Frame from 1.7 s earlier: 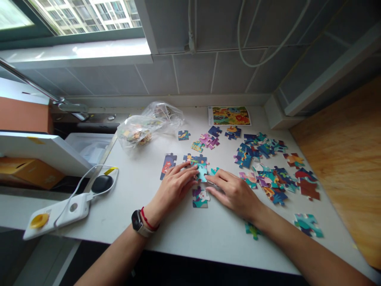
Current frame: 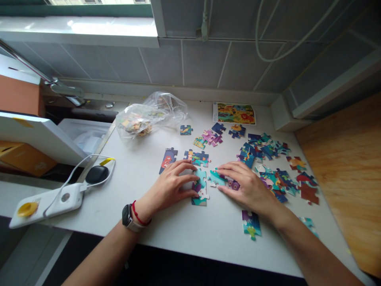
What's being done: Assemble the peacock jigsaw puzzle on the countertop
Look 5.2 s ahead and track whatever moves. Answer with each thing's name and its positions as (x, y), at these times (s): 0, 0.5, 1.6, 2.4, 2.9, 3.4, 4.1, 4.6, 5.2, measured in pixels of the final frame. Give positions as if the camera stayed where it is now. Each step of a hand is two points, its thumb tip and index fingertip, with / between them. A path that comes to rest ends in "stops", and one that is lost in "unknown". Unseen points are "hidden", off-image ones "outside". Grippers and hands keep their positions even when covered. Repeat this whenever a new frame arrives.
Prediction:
teal puzzle piece with purple corner: (217, 179) (216, 179) (208, 178) (215, 181) stops
purple puzzle piece with cartoon eyes: (234, 184) (234, 184) (234, 184) (234, 184) (236, 190) (228, 185) (230, 179) (280, 161) (231, 177)
left hand: (198, 193)/(199, 181) (198, 193)/(200, 184) (200, 198)/(202, 183) (216, 215)/(219, 206) (210, 186)/(212, 172) (210, 192)/(211, 177) (211, 200)/(213, 183) (212, 194)/(216, 176) (211, 190)/(216, 182)
right hand: (220, 184)/(215, 172) (219, 186)/(215, 174) (217, 186)/(212, 181) (249, 157)/(243, 160) (235, 197)/(235, 183) (227, 178)/(230, 180) (229, 172)/(228, 169) (279, 143)/(274, 144) (249, 161)/(248, 161)

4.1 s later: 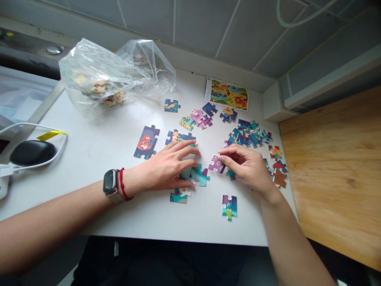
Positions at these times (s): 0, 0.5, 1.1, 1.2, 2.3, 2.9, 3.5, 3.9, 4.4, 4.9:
purple puzzle piece with cartoon eyes: (217, 164) (270, 150) (215, 163) stops
pink and teal puzzle piece: (238, 169) (238, 169) (238, 169) (238, 169) (208, 173) (224, 154) (208, 160) stops
dark blue puzzle piece with yellow stripe: hidden hidden hidden hidden hidden hidden (244, 137) (241, 139) (258, 137) (227, 139)
left hand: (193, 186)/(197, 168) (196, 180)/(202, 161) (195, 175)/(201, 167) (194, 176)/(201, 169) (192, 171)/(204, 162) (192, 183)/(196, 176) (192, 173)/(198, 169) (193, 181)/(199, 173) stops
right hand: (218, 157)/(216, 155) (275, 130)/(267, 131) (239, 147)/(237, 147) (241, 163)/(240, 155) (217, 166)/(215, 163) (235, 146)/(234, 144) (258, 139)/(256, 131) (230, 152)/(232, 137) (266, 134)/(270, 132) (239, 141)/(240, 138)

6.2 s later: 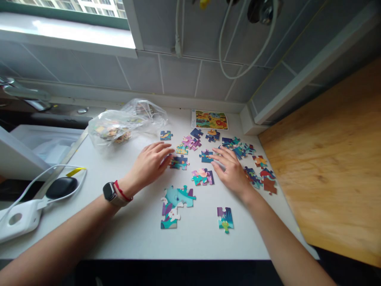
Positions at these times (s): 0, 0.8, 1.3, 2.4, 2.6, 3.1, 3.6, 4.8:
dark blue puzzle piece with yellow stripe: (207, 156) (210, 161) (216, 160) (218, 165) (218, 166) (218, 166) (217, 165) (226, 155)
blue-green puzzle piece with yellow stripe: (166, 136) (164, 140) (197, 146) (208, 154) (208, 154) (208, 155) (208, 155) (205, 151)
left hand: (173, 156)/(176, 151) (170, 137)/(170, 133) (203, 138)/(193, 133) (214, 155)/(201, 147) (214, 156)/(201, 148) (213, 156)/(201, 149) (215, 156)/(200, 149) (212, 153)/(205, 145)
right hand: (214, 161)/(206, 156) (210, 165)/(208, 159) (219, 160)/(216, 153) (215, 166)/(211, 153) (214, 168)/(209, 155) (215, 167)/(209, 153) (213, 168)/(208, 155) (226, 156)/(229, 153)

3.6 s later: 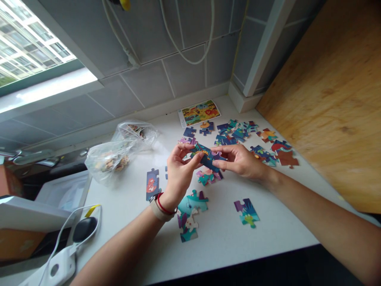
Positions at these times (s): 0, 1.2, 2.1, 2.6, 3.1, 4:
dark blue puzzle piece with yellow stripe: (215, 160) (219, 147) (216, 152) (214, 162) (216, 164) (217, 168)
blue-green puzzle piece with yellow stripe: (202, 153) (197, 150) (202, 155) (200, 160) (202, 161) (201, 166)
left hand: (206, 153)/(192, 150) (203, 150)/(196, 144) (209, 154)/(200, 150) (210, 160)/(199, 154) (210, 162)/(201, 155) (204, 168)/(205, 154)
right hand: (212, 165)/(204, 152) (219, 148)/(224, 143) (214, 152)/(221, 146) (211, 168)/(200, 153) (211, 169)/(199, 156) (212, 171)/(201, 160)

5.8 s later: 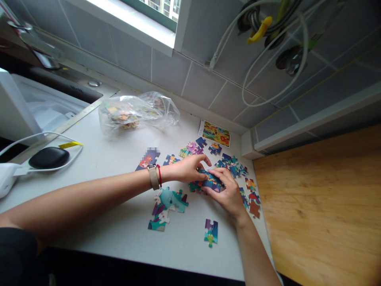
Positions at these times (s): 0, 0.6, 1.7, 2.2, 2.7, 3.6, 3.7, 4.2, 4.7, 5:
purple puzzle piece with cartoon eyes: hidden (205, 188) hidden (206, 216) stops
dark blue puzzle piece with yellow stripe: (215, 184) (230, 172) (208, 178) stops
blue-green puzzle piece with yellow stripe: (205, 177) (221, 165) (199, 174) stops
left hand: (205, 178)/(211, 169) (205, 190)/(207, 177) (207, 215)/(206, 212) (205, 208)/(202, 201) (207, 209)/(206, 185) (229, 262)/(216, 251) (228, 259)/(214, 248) (211, 235)/(206, 232) (207, 232)/(204, 227) (205, 237)/(202, 226)
right hand: (203, 185)/(206, 171) (220, 172)/(226, 163) (204, 180)/(204, 168) (219, 171)/(220, 159) (223, 170)/(221, 163) (235, 167)/(235, 169) (239, 166)/(238, 168) (220, 174)/(225, 167) (222, 171)/(223, 164) (221, 169)/(220, 167)

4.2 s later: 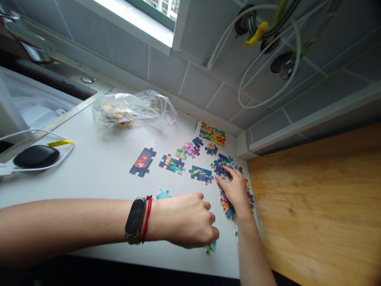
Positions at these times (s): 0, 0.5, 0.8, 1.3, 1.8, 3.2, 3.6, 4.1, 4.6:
pink and purple puzzle section: (191, 149) (191, 149) (191, 149) (191, 149) (193, 150) (197, 149) (214, 165) (216, 170) (213, 171)
left hand: (206, 234)/(201, 232) (202, 232)/(199, 227) (200, 236)/(197, 225) (189, 159)/(198, 153) (189, 155)/(197, 148) (193, 152)/(202, 140) (205, 167)/(216, 153) (213, 177)/(225, 162) (204, 171)/(212, 170)
right hand: (216, 174)/(221, 167) (218, 171)/(218, 164) (217, 169)/(215, 167) (218, 172)/(214, 167) (215, 170)/(214, 165) (216, 170)/(213, 165) (207, 182)/(206, 164) (214, 173)/(209, 174) (210, 175)/(210, 179)

